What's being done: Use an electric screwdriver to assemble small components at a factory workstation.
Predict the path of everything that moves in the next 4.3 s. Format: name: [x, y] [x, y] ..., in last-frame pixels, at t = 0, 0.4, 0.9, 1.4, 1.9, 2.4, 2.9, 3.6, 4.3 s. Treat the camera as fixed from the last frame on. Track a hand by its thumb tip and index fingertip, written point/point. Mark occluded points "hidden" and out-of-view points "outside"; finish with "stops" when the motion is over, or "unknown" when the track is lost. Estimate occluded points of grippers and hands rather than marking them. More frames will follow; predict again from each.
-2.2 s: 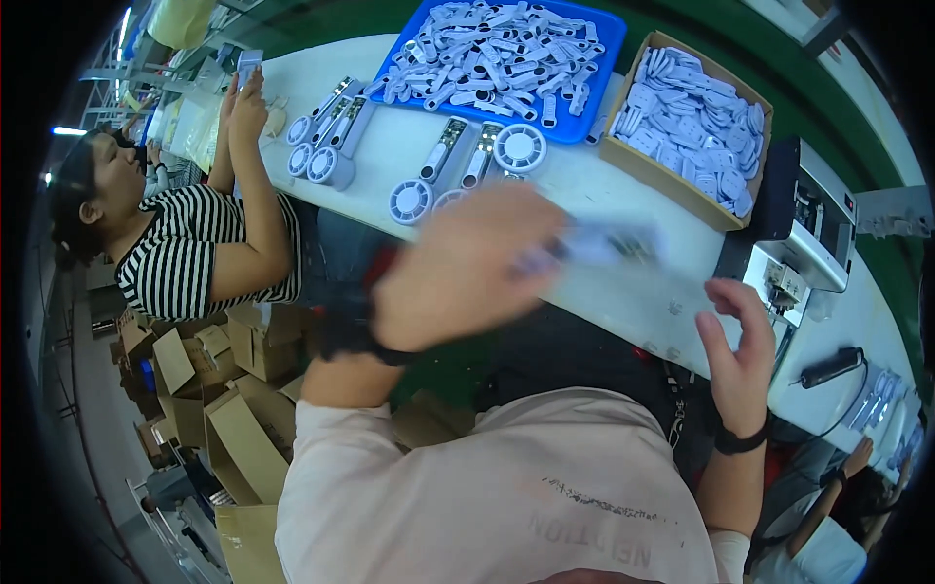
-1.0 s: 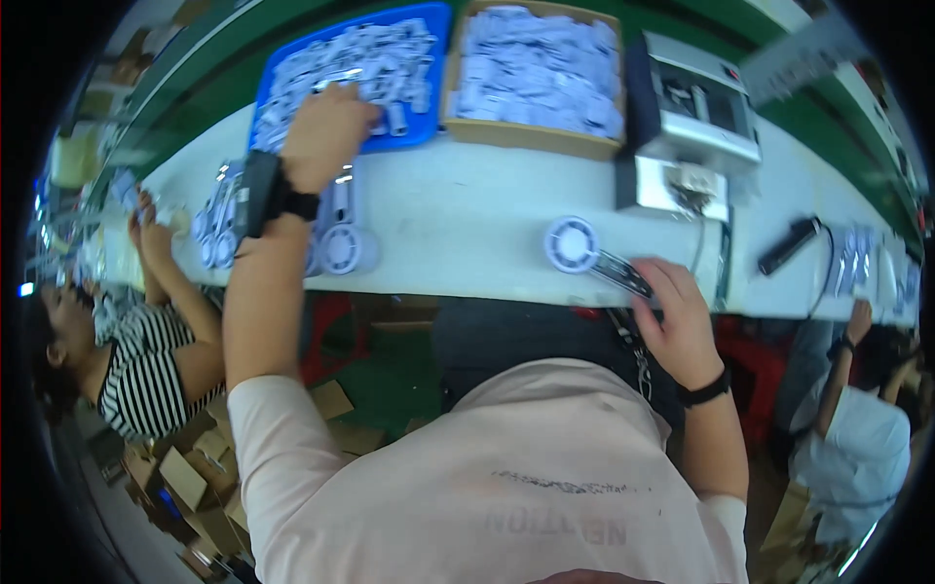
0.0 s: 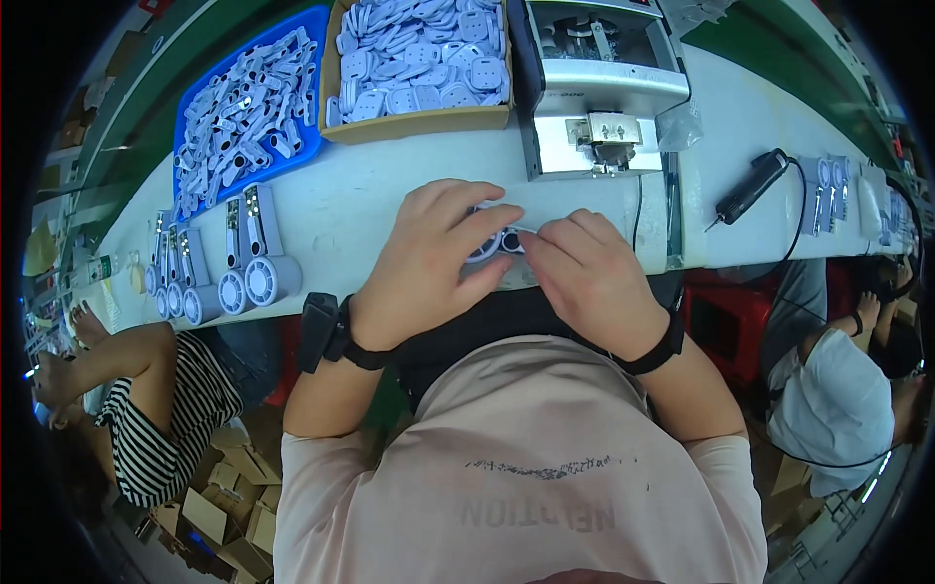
lavender handheld fan: [508, 239] [529, 252] [527, 247] [529, 245] [532, 265] [535, 275] [177, 256] [193, 263] hidden
narrow lavender handle cover: [511, 237] [537, 249] [532, 247] [533, 250] hidden hidden hidden hidden hidden
left hand: [503, 254]/[513, 215] [512, 262]/[523, 237] [513, 260]/[527, 236] [508, 263]/[524, 243] [507, 285]/[523, 245] [521, 286]/[530, 256] [219, 261]/[205, 251] [219, 249]/[207, 241] [273, 259]/[263, 230]
right hand: [547, 261]/[531, 241] [558, 267]/[551, 247] [553, 264]/[549, 242] [553, 266]/[568, 243] [542, 287]/[550, 250] [550, 283]/[548, 248] [562, 269]/[562, 219] [520, 287]/[515, 253] [802, 202]/[811, 208]

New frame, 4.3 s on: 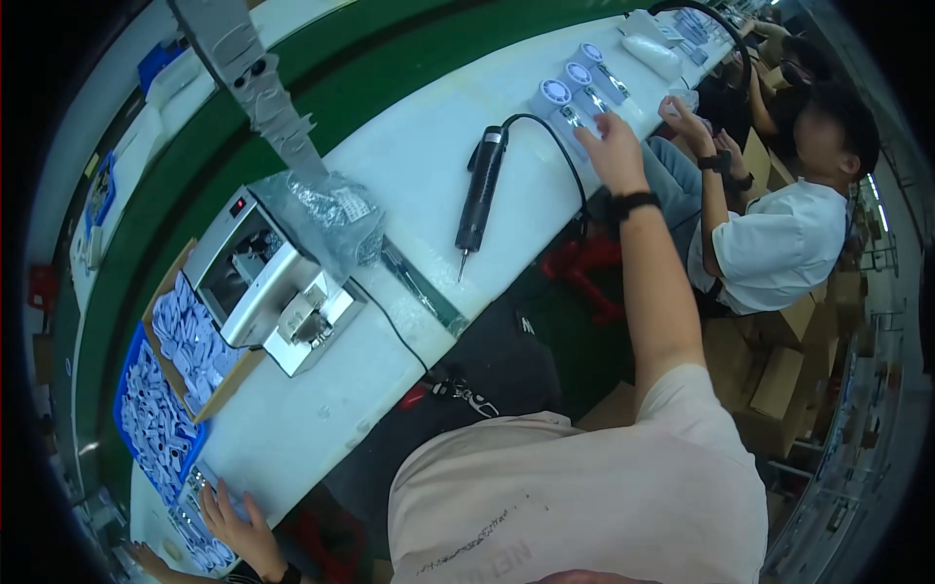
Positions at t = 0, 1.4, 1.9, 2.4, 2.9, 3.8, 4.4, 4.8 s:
black electric screwdriver: [479, 190] [479, 190] [479, 190] [478, 190] [539, 221] [296, 317] [238, 438] [207, 488]
lavender handheld fan: [564, 117] [335, 395] [348, 391] [349, 377] [317, 429] [300, 440] stops
square lavender base cap: hidden hidden [358, 375] [348, 369] [347, 402] stops
left hand: [241, 498]/[222, 484] [210, 335]/[211, 316] [370, 406]/[366, 375] [379, 386]/[368, 364] [375, 416]/[362, 401] [371, 414]/[346, 406] [374, 415]/[342, 402] [365, 407]/[326, 387]
right hand: [573, 132]/[589, 125] [387, 384]/[360, 358] [392, 387]/[364, 361] [468, 190]/[490, 184] [472, 243]/[503, 184] [293, 335]/[269, 268] [272, 448]/[187, 267] [236, 490]/[143, 331]

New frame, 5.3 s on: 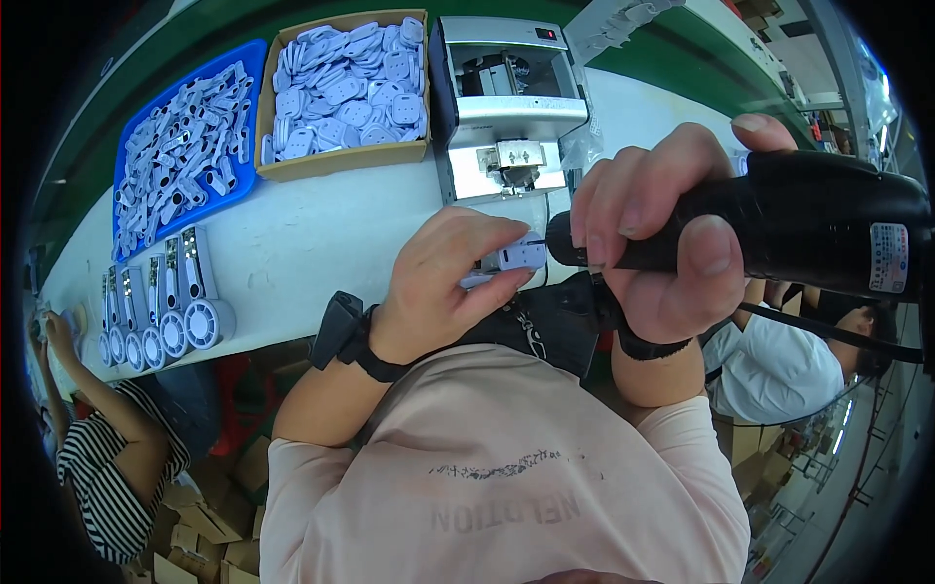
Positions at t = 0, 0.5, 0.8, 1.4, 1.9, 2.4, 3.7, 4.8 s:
black electric screwdriver: [745, 226] [744, 233] [741, 228] [655, 154] [749, 249] [735, 279] [697, 242] [635, 215]
lavender handheld fan: [497, 266] [512, 271] [512, 275] [512, 268] [511, 262] [501, 245] [339, 264] [339, 264]
square lavender base cap: [522, 254] [530, 263] [531, 271] [526, 258] [529, 255] [523, 235] hidden hidden
left hand: [523, 276]/[525, 231] [531, 283]/[538, 245] [527, 291]/[526, 255] [523, 281]/[523, 244] [527, 282]/[536, 257] [533, 273]/[544, 247] [345, 214]/[348, 176] [263, 207]/[234, 234]
right hand: [728, 245]/[745, 77] [660, 256]/[715, 106] [706, 248]/[762, 132] [593, 159]/[626, 93] [684, 256]/[741, 107] [675, 293]/[746, 165] [673, 233]/[683, 206] [616, 225]/[618, 207]

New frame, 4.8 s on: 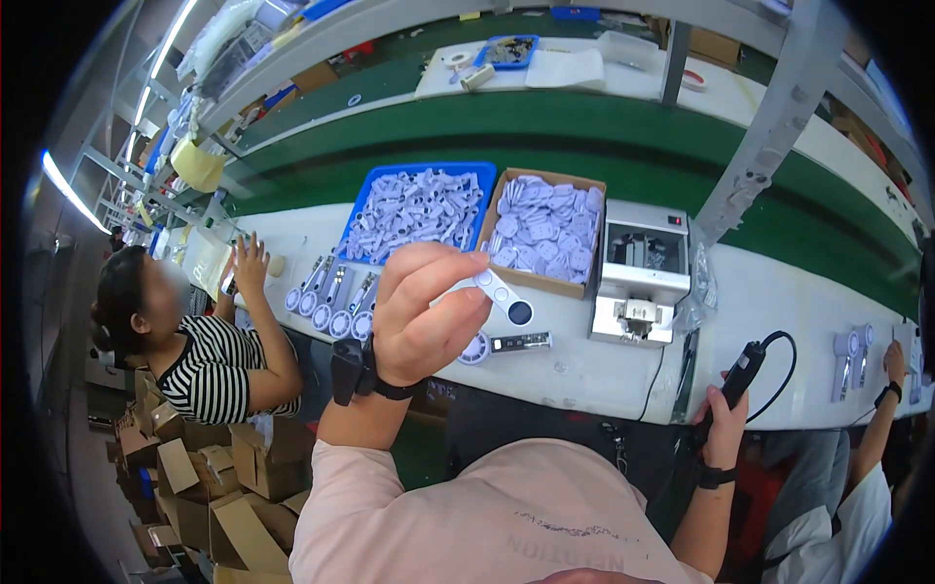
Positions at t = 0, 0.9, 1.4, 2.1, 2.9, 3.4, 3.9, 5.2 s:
black electric screwdriver: [735, 383] [725, 364] [719, 371] [711, 364] [847, 392] [856, 394] [679, 371] [698, 288]
narrow lavender handle cover: [497, 292] [538, 188] hidden hidden hidden hidden hidden hidden
lavender handheld fan: [843, 364] [843, 364] [843, 364] [843, 364] [847, 371] [821, 397] [633, 368] [605, 381]
square lavender base cap: hidden hidden hidden hidden hidden hidden [520, 241] [619, 390]
left hand: [485, 286]/[482, 289] [527, 219]/[526, 186] outside outside [626, 74]/[664, 38] [511, 261]/[520, 242] [525, 266]/[529, 247] [609, 407]/[623, 390]
right hand: [716, 388]/[725, 374] [703, 378]/[712, 367] [701, 381]/[708, 372] [690, 383]/[696, 373] [833, 405]/[844, 408] [838, 394]/[854, 393] [648, 391]/[674, 361] [646, 294]/[671, 265]

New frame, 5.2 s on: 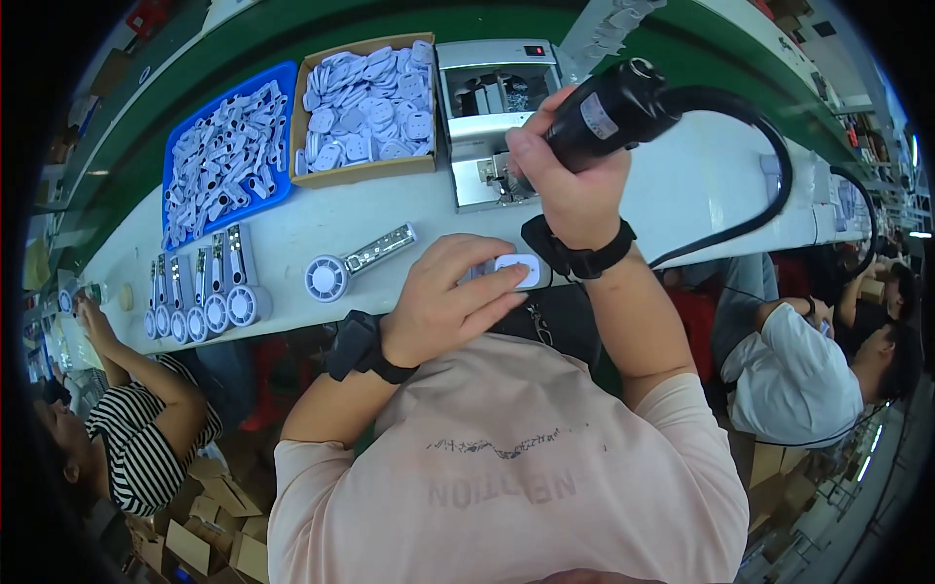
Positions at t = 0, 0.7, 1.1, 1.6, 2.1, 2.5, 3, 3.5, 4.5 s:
black electric screwdriver: [592, 124] [688, 237] [672, 233] [625, 140] [655, 185] [694, 263] [677, 282] [682, 198] [715, 195]
lavender handheld fan: [497, 273] [500, 274] [514, 276] [503, 272] [499, 275] [520, 261] [515, 262] [399, 255] [367, 236]
square lavender base cap: [517, 270] [522, 262] [531, 269] [527, 267] [523, 264] [533, 252] [534, 258] hidden hidden
left hand: [512, 293]/[523, 271] [525, 276]/[525, 243] [536, 284]/[537, 255] [529, 290]/[518, 267] [524, 286]/[519, 261] [528, 280]/[533, 253] [537, 286]/[539, 262] [396, 273]/[397, 233] [344, 256]/[342, 208]
right hand: [518, 144]/[545, 101] [605, 243]/[643, 139] [578, 246]/[623, 154] [541, 140]/[578, 95] [587, 181]/[617, 131] [618, 277]/[663, 178] [598, 293]/[645, 197] [619, 222]/[644, 179] [705, 218]/[729, 206]

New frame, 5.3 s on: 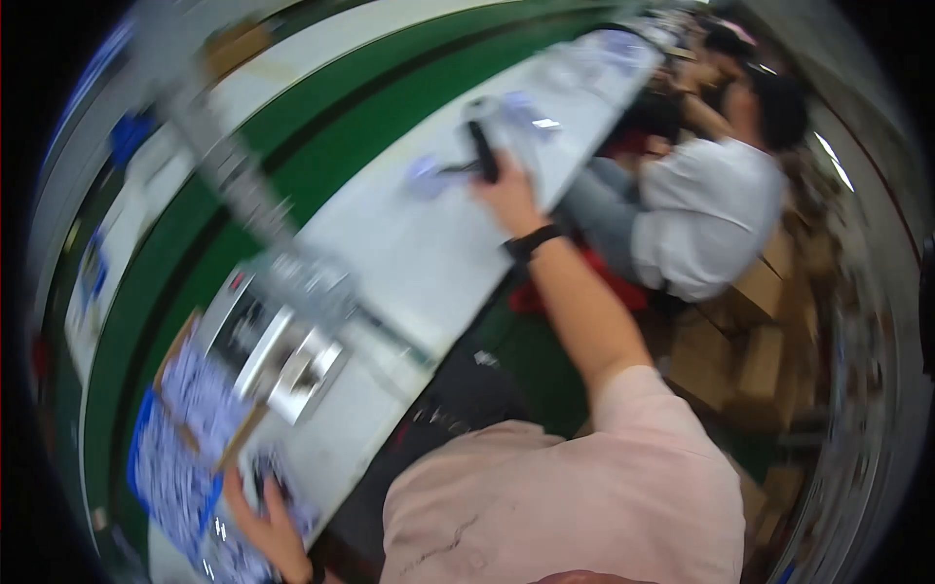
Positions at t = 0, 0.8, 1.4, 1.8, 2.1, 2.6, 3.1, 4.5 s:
black electric screwdriver: [482, 150] [376, 353] [372, 371] [340, 390] [339, 392] [375, 350] [407, 326] [309, 411]
lavender handheld fan: [441, 175] [367, 405] [364, 406] [346, 428] [341, 429] [375, 413] [362, 428] [360, 431]
square lavender base cap: hidden hidden [372, 406] [348, 424] [339, 423] [373, 405] [370, 414] [375, 412]
left hand: [269, 481]/[234, 460] [238, 374]/[227, 353] [363, 428]/[359, 399] [350, 442]/[342, 417] [356, 421]/[337, 418] [374, 409]/[361, 397] [387, 432]/[366, 418] [388, 419]/[365, 400]
right hand: [476, 182]/[491, 159] [389, 394]/[364, 347] [386, 421]/[354, 373] [377, 422]/[346, 383] [376, 423]/[345, 383] [381, 405]/[361, 367] [391, 371]/[377, 336] [307, 439]/[268, 371]

